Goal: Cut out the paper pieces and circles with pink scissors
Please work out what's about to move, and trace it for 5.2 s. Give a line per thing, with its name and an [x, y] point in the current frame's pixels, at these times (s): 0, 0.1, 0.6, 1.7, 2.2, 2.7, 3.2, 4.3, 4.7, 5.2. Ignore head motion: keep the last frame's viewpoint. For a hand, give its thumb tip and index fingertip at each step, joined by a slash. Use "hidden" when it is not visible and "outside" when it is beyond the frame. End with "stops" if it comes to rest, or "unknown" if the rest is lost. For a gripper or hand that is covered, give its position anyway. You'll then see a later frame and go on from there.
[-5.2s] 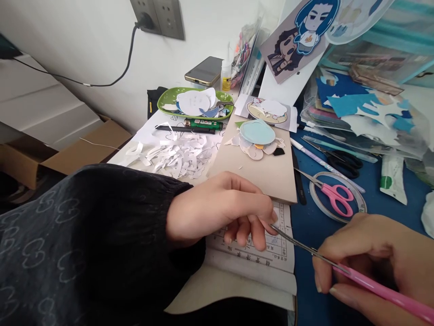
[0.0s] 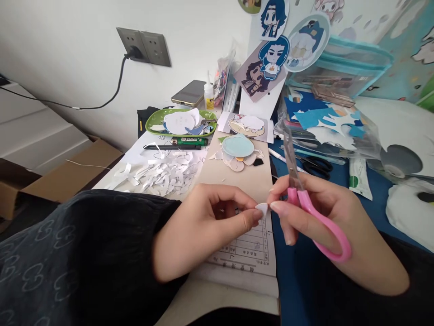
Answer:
pink-handled scissors: [302, 197] [301, 200] [294, 220] [248, 167] [263, 162] [246, 138] hidden [248, 154] [276, 158] [340, 138]
small white paper piece: [262, 209] [259, 208] [255, 205] [220, 161] [220, 168] [219, 159] hidden hidden hidden hidden
light blue paper circle: [238, 146] [238, 146] [238, 146] [238, 146] [238, 146] [238, 146] [238, 146] [227, 142] [254, 121] [343, 97]
left hand: [264, 213]/[264, 223] [263, 208]/[264, 223] [262, 209]/[257, 222] [212, 162]/[232, 186] [217, 159]/[232, 177] [216, 156]/[222, 173] [227, 214]/[235, 214] [247, 225]/[250, 240] [228, 119]/[236, 129] [312, 95]/[289, 105]
right hand: [267, 207]/[272, 203] [268, 212]/[270, 204] [268, 215]/[261, 198] [221, 169]/[214, 156] [223, 169]/[229, 155] [214, 136]/[218, 133] unknown

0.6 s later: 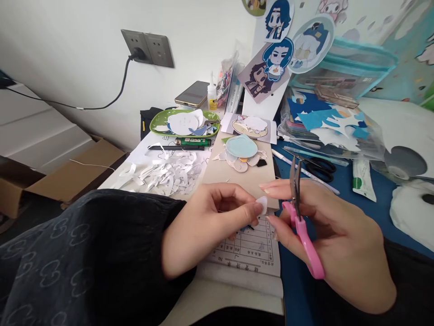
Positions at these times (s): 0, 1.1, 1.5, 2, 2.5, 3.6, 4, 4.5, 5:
pink-handled scissors: [300, 220] [256, 167] [272, 162] [253, 138] hidden [252, 154] [282, 158] [347, 138] [338, 144]
small white paper piece: [261, 205] [228, 161] [228, 168] [225, 159] hidden hidden hidden hidden hidden
light blue paper circle: [241, 147] [241, 147] [241, 147] [241, 147] [241, 147] [235, 145] [248, 135] [280, 131] [255, 117]
left hand: [267, 208]/[263, 222] [220, 162]/[239, 185] [226, 159]/[239, 177] [222, 156]/[228, 172] [232, 214]/[240, 214] [254, 225]/[257, 239] [236, 119]/[242, 129] [320, 95]/[296, 106] [296, 65]/[274, 89]
right hand: [273, 215]/[267, 197] [229, 168]/[222, 155] [231, 169]/[236, 155] [221, 136]/[224, 133] unknown

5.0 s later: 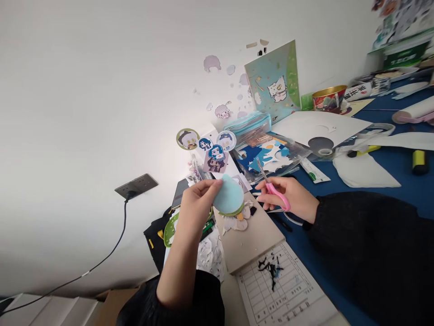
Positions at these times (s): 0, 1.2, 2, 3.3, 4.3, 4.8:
pink-handled scissors: [271, 187] [278, 183] [277, 198] [278, 198] [276, 212] [280, 215]
light blue paper circle: [228, 195] [229, 205] [247, 209] [248, 210] [238, 208] [244, 209]
left hand: [225, 181]/[225, 187] [229, 191]/[224, 187] [244, 197]/[238, 191] [254, 193]/[250, 198] [247, 190]/[243, 197] [253, 193]/[248, 202]
right hand: [255, 199]/[258, 193] [266, 190]/[262, 189] [261, 206]/[267, 216] [262, 208]/[269, 214] [269, 237]/[261, 213] [270, 231]/[265, 222]

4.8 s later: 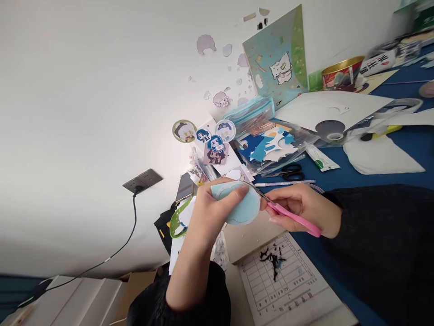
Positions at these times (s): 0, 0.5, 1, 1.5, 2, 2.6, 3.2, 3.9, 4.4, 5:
pink-handled scissors: [279, 208] [281, 209] [280, 208] [280, 208] [279, 207] [289, 206] hidden hidden hidden hidden
light blue paper circle: [241, 203] [243, 205] [243, 206] [243, 207] [243, 209] [249, 212] [284, 309] hidden hidden hidden
left hand: [249, 186]/[245, 195] [253, 188]/[252, 197] [253, 189]/[253, 197] [253, 190]/[252, 198] [253, 191]/[251, 200] [262, 196]/[257, 205] [334, 287]/[299, 281] unknown
right hand: [268, 225]/[263, 216] [270, 221]/[258, 215] [268, 220]/[261, 218] [268, 217]/[265, 220] [269, 216]/[265, 218] [277, 232]/[277, 217] unknown

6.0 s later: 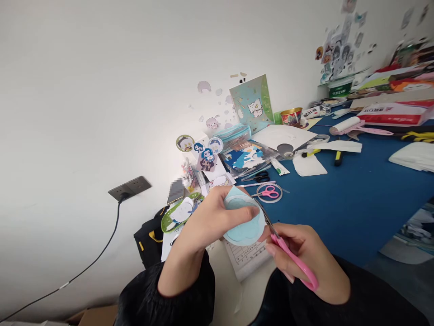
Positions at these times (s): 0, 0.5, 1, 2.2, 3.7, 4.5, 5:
right hand: [263, 250]/[262, 251] [263, 250]/[262, 252] [264, 249]/[261, 248] [262, 251]/[276, 256] [270, 254]/[266, 253] [265, 249]/[265, 250] [266, 253]/[277, 256]

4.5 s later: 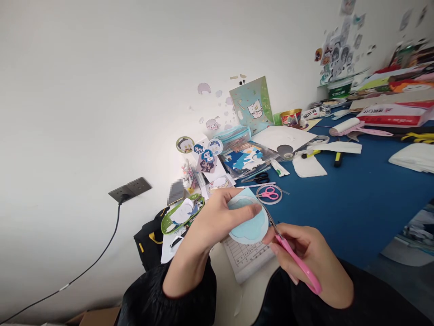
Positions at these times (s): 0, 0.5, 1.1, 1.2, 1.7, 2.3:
right hand: [266, 251]/[266, 251] [267, 254]/[278, 258] [270, 255]/[276, 258] stops

